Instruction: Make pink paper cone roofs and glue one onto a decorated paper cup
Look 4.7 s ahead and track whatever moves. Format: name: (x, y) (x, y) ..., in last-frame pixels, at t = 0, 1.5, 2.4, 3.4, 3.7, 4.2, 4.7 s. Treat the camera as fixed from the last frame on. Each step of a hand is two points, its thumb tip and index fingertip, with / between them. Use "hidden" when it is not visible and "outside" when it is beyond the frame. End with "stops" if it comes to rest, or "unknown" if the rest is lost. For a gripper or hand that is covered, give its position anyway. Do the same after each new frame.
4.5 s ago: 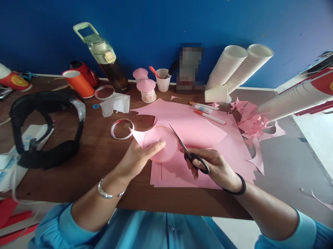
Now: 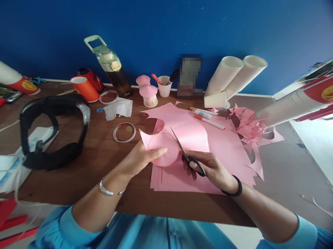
pink paper circle: (163, 149) (164, 152) (163, 152) (161, 152) (161, 152) (159, 152) (158, 155)
right hand: (187, 162)/(185, 169) (190, 163)/(187, 169) (192, 163)/(187, 168) (192, 164)/(184, 164) (191, 164)/(184, 163) (191, 165)/(183, 162) (190, 166)/(180, 158)

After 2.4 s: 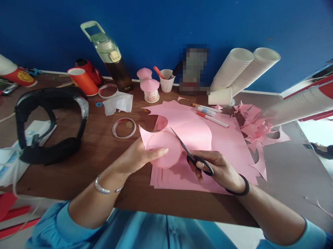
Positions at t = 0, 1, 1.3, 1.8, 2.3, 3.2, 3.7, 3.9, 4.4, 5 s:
black-handled scissors: (190, 156) (191, 156) (192, 156) (191, 157) (191, 158) (193, 152) (213, 149) (217, 142) (204, 132) (191, 143)
pink paper circle: (164, 149) (162, 149) (162, 149) (160, 149) (159, 153) (158, 148) (157, 134) (168, 139) (182, 138) (165, 136)
left hand: (170, 150)/(171, 137) (167, 149)/(167, 137) (166, 148)/(167, 133) (165, 149)/(168, 132) (167, 152)/(172, 136) (163, 148)/(165, 133) (162, 135)/(158, 122) (173, 141)/(169, 125) (189, 140)/(184, 133) (173, 128)/(169, 127)
right hand: (194, 162)/(189, 166) (194, 163)/(186, 162) (194, 163)/(185, 162) (193, 163)/(185, 160) (192, 164)/(182, 156) (194, 161)/(184, 151) (209, 156)/(205, 143) (209, 153)/(207, 139) (194, 147)/(197, 132) (186, 150)/(187, 141)

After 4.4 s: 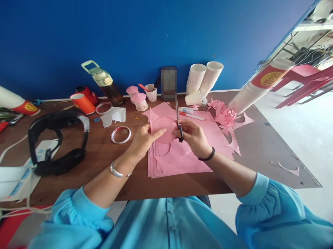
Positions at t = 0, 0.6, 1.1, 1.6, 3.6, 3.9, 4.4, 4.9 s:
black-handled scissors: (178, 122) (176, 136) (172, 137) stops
pink paper circle: (164, 130) (154, 133) (155, 135) (156, 136) (153, 136) (153, 136) stops
left hand: (169, 130)/(167, 127) (158, 125)/(156, 126) (159, 126)/(160, 126) (160, 126)/(160, 127) (158, 127)/(158, 126) stops
right hand: (172, 133)/(175, 125) (171, 141)/(173, 135) (170, 143)/(167, 139) (170, 142)/(167, 141) (169, 143)/(166, 140) stops

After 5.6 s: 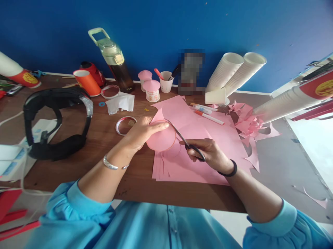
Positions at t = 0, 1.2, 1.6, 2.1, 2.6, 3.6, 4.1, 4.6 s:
black-handled scissors: (186, 143) (195, 133) (193, 136) (194, 134) (188, 142) (188, 139) stops
pink paper circle: (161, 136) (161, 138) (174, 147) (172, 131) (169, 131) stops
left hand: (171, 124)/(170, 127) (173, 128)/(166, 133) (186, 141)/(179, 142) (178, 128)/(175, 129) (175, 126)/(175, 126) (176, 128)/(175, 128) stops
right hand: (186, 150)/(179, 145) (190, 144)/(187, 134) (183, 147)/(186, 136) (186, 144)/(187, 135) (182, 150)/(181, 141) (184, 148)/(183, 143) stops

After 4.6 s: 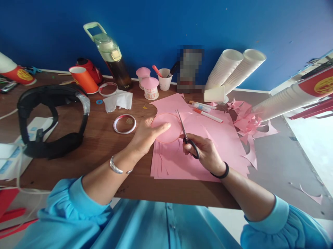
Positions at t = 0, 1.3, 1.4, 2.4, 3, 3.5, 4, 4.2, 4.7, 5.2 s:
pink paper circle: (167, 128) (164, 126) (164, 126) (161, 123) (160, 121) (160, 123) (160, 123) (160, 123) (163, 126) (163, 125)
left hand: (173, 124)/(171, 126) (170, 121)/(170, 121) (170, 121)/(170, 121) (170, 119)/(171, 116) (167, 118)/(167, 115) (168, 119)/(168, 116) (170, 120)/(169, 117) (170, 120)/(169, 118) (172, 123)/(171, 120) (171, 123)/(171, 119)

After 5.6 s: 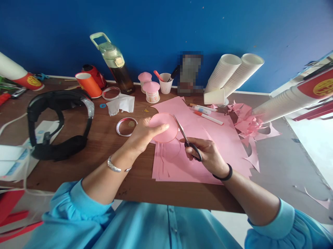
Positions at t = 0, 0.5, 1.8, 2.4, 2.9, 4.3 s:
black-handled scissors: (187, 141) (187, 142) (197, 133) (198, 132) (189, 137) (186, 139)
pink paper circle: (163, 128) (163, 127) (177, 139) (177, 137) (173, 135) (169, 132)
left hand: (171, 125)/(171, 121) (171, 125)/(170, 122) (183, 138)/(179, 138) (182, 134)/(178, 134) (181, 133)/(175, 136) (176, 128)/(173, 130)
right hand: (184, 148)/(179, 143) (185, 149)/(180, 145) (187, 143)/(190, 135) (187, 142)/(191, 134) (181, 148)/(184, 138) (182, 148)/(180, 140)

